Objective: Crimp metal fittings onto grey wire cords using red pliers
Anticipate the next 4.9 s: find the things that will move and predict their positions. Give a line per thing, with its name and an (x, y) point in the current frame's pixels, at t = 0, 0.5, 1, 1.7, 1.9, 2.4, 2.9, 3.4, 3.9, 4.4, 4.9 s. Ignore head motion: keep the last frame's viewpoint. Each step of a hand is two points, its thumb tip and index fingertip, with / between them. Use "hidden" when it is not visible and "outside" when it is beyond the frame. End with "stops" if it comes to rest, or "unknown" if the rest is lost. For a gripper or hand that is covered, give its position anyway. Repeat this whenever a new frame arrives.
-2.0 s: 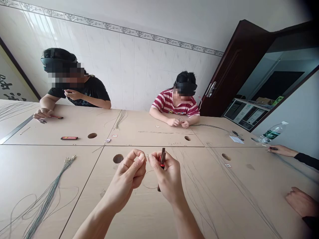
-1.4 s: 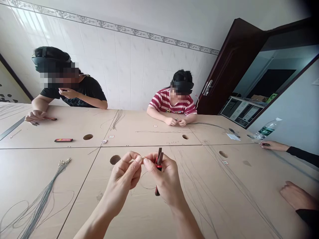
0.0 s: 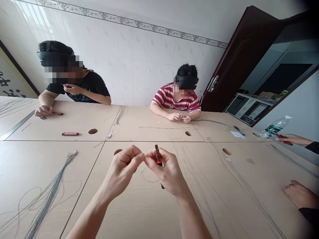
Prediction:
red-handled pliers: (159, 161) (156, 162) (157, 162) (165, 159) (164, 161) (163, 161) (160, 163) (159, 164) (158, 162) (158, 162) (162, 158)
left hand: (142, 153)/(137, 165) (143, 160)/(137, 169) (142, 157)/(137, 168) (145, 159)/(144, 168) (150, 161)/(147, 173) (143, 156)/(146, 158) (142, 155)/(143, 164) (142, 155)/(143, 163) (140, 151)/(139, 162) (141, 152)/(141, 162) (144, 151)/(146, 163)
right hand: (146, 157)/(148, 164) (145, 159)/(149, 165) (145, 162)/(148, 168) (152, 155)/(155, 163) (151, 157)/(153, 165) (149, 157)/(152, 164) (146, 159)/(150, 166) (145, 158)/(150, 165) (143, 159)/(145, 161) (145, 158)/(149, 164) (148, 154)/(152, 161)

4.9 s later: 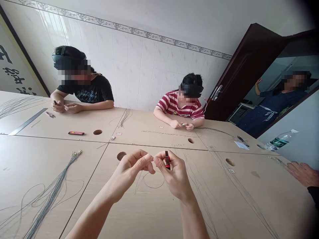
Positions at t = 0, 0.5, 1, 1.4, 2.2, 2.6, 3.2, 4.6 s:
red-handled pliers: (167, 163) (173, 162) (178, 169) (186, 180) (183, 154) (170, 161) (176, 174) (175, 174)
grey wire cord with metal fitting: (149, 174) (151, 173) (127, 209) (139, 202) (157, 170) (148, 179) (147, 182) (160, 165)
left hand: (151, 155)/(152, 167) (150, 215)/outside (100, 143)/(81, 153) (106, 118)/(123, 116) (152, 172)/(148, 196) unknown
right hand: (154, 159)/(157, 166) (167, 150)/(166, 156) (177, 156)/(180, 163) (178, 166)/(179, 175) (179, 143)/(181, 147) (168, 150)/(169, 155) (165, 164)/(162, 170) (166, 165)/(165, 169)

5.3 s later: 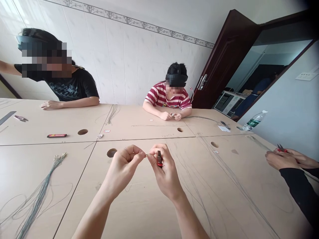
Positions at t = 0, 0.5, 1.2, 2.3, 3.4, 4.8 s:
red-handled pliers: (159, 162) (159, 162) (153, 159) (155, 165) (158, 156) (159, 158)
grey wire cord with metal fitting: (145, 157) (145, 156) (141, 156) (136, 154) (138, 157) (141, 160)
left hand: (144, 152)/(143, 161) (144, 154)/(142, 161) (139, 152)/(138, 159) (135, 152)/(134, 158) (136, 156)/(134, 163) (138, 160)/(137, 166)
right hand: (150, 156)/(150, 159) (149, 156)/(150, 160) (153, 149)/(147, 151) (156, 171)/(150, 162) (163, 152)/(157, 153) (167, 151)/(160, 153)

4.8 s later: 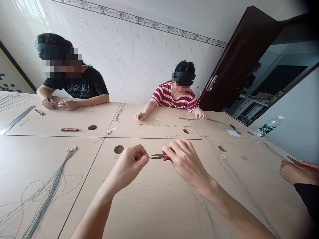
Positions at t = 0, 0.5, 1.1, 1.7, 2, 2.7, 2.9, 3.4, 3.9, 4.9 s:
red-handled pliers: (165, 157) (166, 156) (166, 157) (174, 157) (174, 159) (168, 171) (168, 171) (168, 172) (167, 172) (170, 165)
grey wire cord with metal fitting: (148, 158) (148, 158) (149, 159) (148, 158) (151, 156) (143, 180) (143, 181) (142, 181) (141, 181) (142, 166)
left hand: (145, 158)/(144, 163) (145, 158)/(144, 163) (146, 158)/(145, 164) (145, 157)/(142, 167) (138, 142)/(142, 149) (139, 147)/(127, 158) (139, 148)/(127, 159) (139, 149)/(127, 160) (138, 150)/(126, 159) (132, 152)/(136, 144)
right hand: (174, 151)/(166, 153) (171, 150)/(168, 153) (172, 150)/(168, 154) (180, 150)/(175, 155) (180, 152)/(176, 157) (178, 162)/(173, 168) (179, 163)/(174, 169) (177, 164)/(172, 170) (177, 164)/(172, 170) (173, 161)/(174, 166)

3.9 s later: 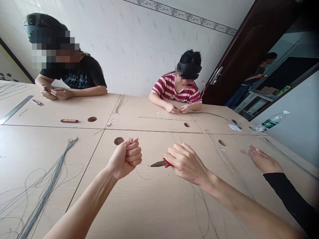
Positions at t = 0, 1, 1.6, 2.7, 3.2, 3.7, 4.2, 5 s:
red-handled pliers: (166, 163) (169, 157) (168, 154) (164, 157) (165, 157) (163, 161) (163, 164) (163, 165)
grey wire cord with metal fitting: (140, 171) (141, 157) (139, 153) (143, 160) (142, 163) (143, 167) stops
left hand: (137, 141)/(125, 150) (130, 143)/(135, 135) (123, 140)/(134, 135) (143, 156)/(140, 163) (142, 161)/(138, 168) (141, 168)/(138, 174) (141, 169)/(138, 175) (141, 171)/(138, 174)
right hand: (176, 156)/(171, 162) (172, 152)/(173, 158) (169, 151)/(168, 155) (166, 154)/(165, 157) (166, 154)/(165, 155) (166, 159)/(164, 162) (168, 160)/(165, 164) (168, 161)/(165, 165)

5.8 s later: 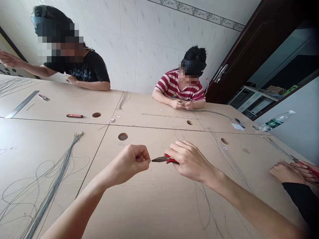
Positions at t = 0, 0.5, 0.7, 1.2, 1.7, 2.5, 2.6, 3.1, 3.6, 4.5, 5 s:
red-handled pliers: (167, 159) (168, 158) (170, 157) (171, 156) (170, 157) (169, 159) (169, 159) (169, 159) (169, 160) (168, 156) (174, 150)
grey wire cord with metal fitting: (150, 161) (151, 160) (148, 157) (148, 151) (142, 154) (150, 161) (150, 162) (149, 163) (149, 163) (150, 160) (148, 173)
left hand: (147, 164)/(144, 166) (149, 160)/(146, 165) (148, 159)/(147, 159) (134, 133)/(139, 136) (128, 132)/(118, 145) (146, 163)/(143, 172) (144, 164)/(140, 172) (143, 165)/(138, 172) (143, 167)/(140, 173) (149, 160)/(148, 163) (149, 155)/(145, 162)

